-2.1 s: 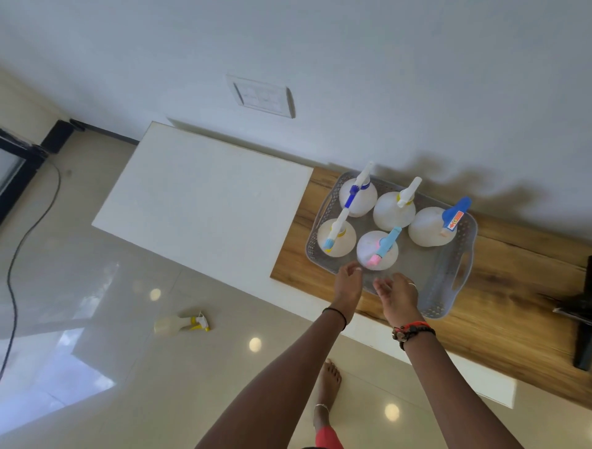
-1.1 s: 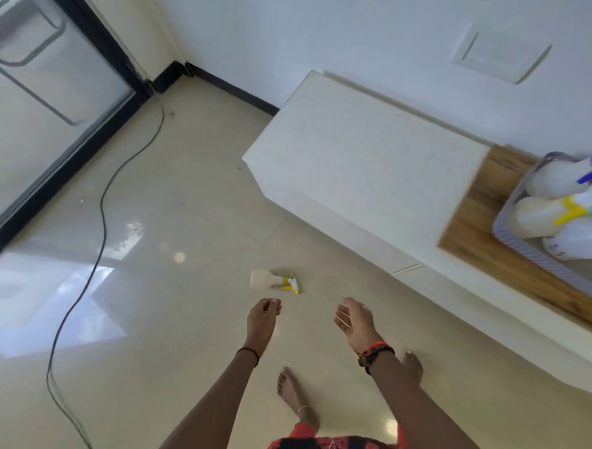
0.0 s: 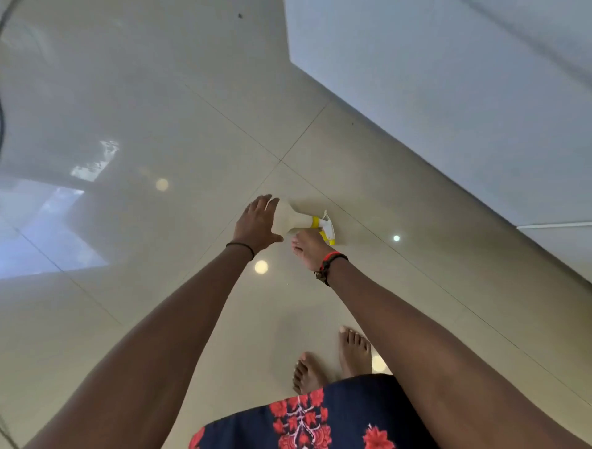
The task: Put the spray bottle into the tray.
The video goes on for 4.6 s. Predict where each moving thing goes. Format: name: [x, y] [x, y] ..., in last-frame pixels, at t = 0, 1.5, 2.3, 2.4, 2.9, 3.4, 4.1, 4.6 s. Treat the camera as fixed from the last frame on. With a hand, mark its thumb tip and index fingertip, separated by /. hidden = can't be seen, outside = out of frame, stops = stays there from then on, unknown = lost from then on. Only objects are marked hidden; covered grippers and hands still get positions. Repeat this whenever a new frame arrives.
spray bottle with yellow nozzle and trigger: [291, 220] [430, 235] hidden hidden hidden outside outside outside
left hand: [282, 239]/[274, 198] [483, 380]/[377, 204] unknown
right hand: [293, 240]/[295, 234] [502, 257]/[452, 253] unknown

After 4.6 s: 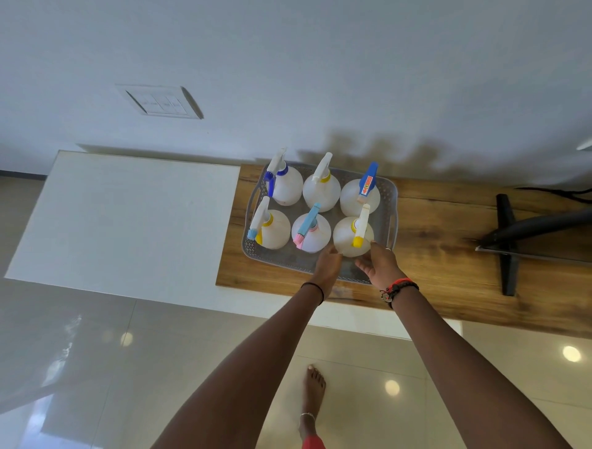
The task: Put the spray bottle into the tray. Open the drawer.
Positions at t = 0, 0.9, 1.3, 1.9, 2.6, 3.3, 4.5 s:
white drawer: [340, 320] [340, 320] [340, 320] [336, 318] [330, 330] [328, 346] [326, 378]
left hand: [342, 257]/[347, 248] [271, 346]/[280, 339] [269, 362]/[269, 348] [262, 334]/[261, 318] [293, 357]/[296, 332] [285, 370]/[291, 372] [287, 443]/[281, 434]
right hand: [369, 243]/[367, 245] [410, 347]/[411, 349] [442, 390]/[436, 378] [446, 362]/[458, 345] [453, 382]/[454, 360] [345, 387]/[334, 375] outside

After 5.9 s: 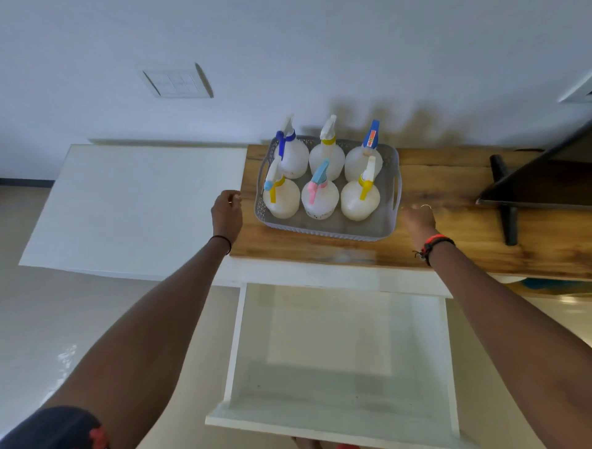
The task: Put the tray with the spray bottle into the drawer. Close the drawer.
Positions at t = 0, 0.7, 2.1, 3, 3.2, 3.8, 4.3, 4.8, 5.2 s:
spray bottle with yellow nozzle and trigger: [361, 196] [361, 196] [382, 350] [385, 377] [383, 371] [368, 352] [361, 346] stops
gray perforated plastic tray: [328, 189] [326, 189] [337, 339] [348, 367] [348, 360] [339, 341] [334, 336] [334, 336] [336, 342]
left hand: [236, 197]/[240, 195] [269, 185]/[266, 172] [256, 330]/[262, 313] [271, 370]/[277, 359] [276, 362]/[281, 354] [280, 342]/[286, 337] [280, 338]/[284, 332] [281, 342]/[279, 332] [268, 372]/[268, 368]
right hand: [405, 208]/[413, 205] [393, 192]/[390, 191] [419, 336]/[413, 322] [416, 359]/[409, 348] [411, 352]/[405, 344] [393, 339]/[390, 331] [387, 336]/[383, 328] [387, 340]/[387, 332] [402, 392]/[402, 387]

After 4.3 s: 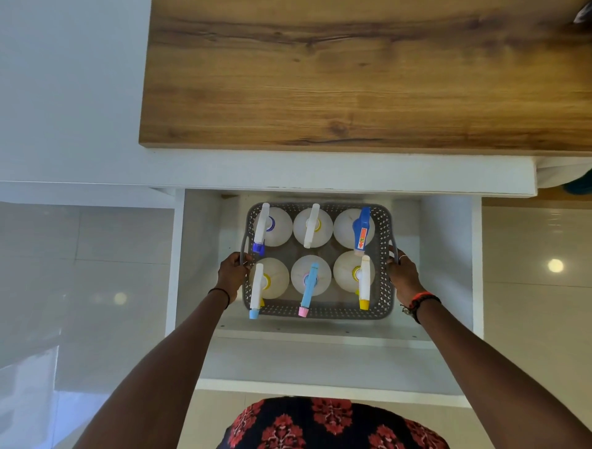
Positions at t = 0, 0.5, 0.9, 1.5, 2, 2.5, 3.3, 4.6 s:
white drawer: [324, 305] [324, 305] [324, 305] [326, 297] [327, 286] [327, 263] [330, 232] [330, 203]
left hand: [247, 268]/[252, 261] [247, 273]/[246, 260] [224, 312]/[226, 307] [283, 384]/[286, 365] [286, 366]/[277, 339] [288, 318]/[257, 335] [274, 271]/[289, 252] [277, 204]/[287, 195]
right hand: [388, 259]/[383, 250] [389, 265]/[388, 255] [408, 327]/[406, 320] [344, 396]/[344, 367] [344, 377]/[354, 353] [351, 323]/[371, 327] [390, 269]/[385, 249] [411, 206]/[405, 195]

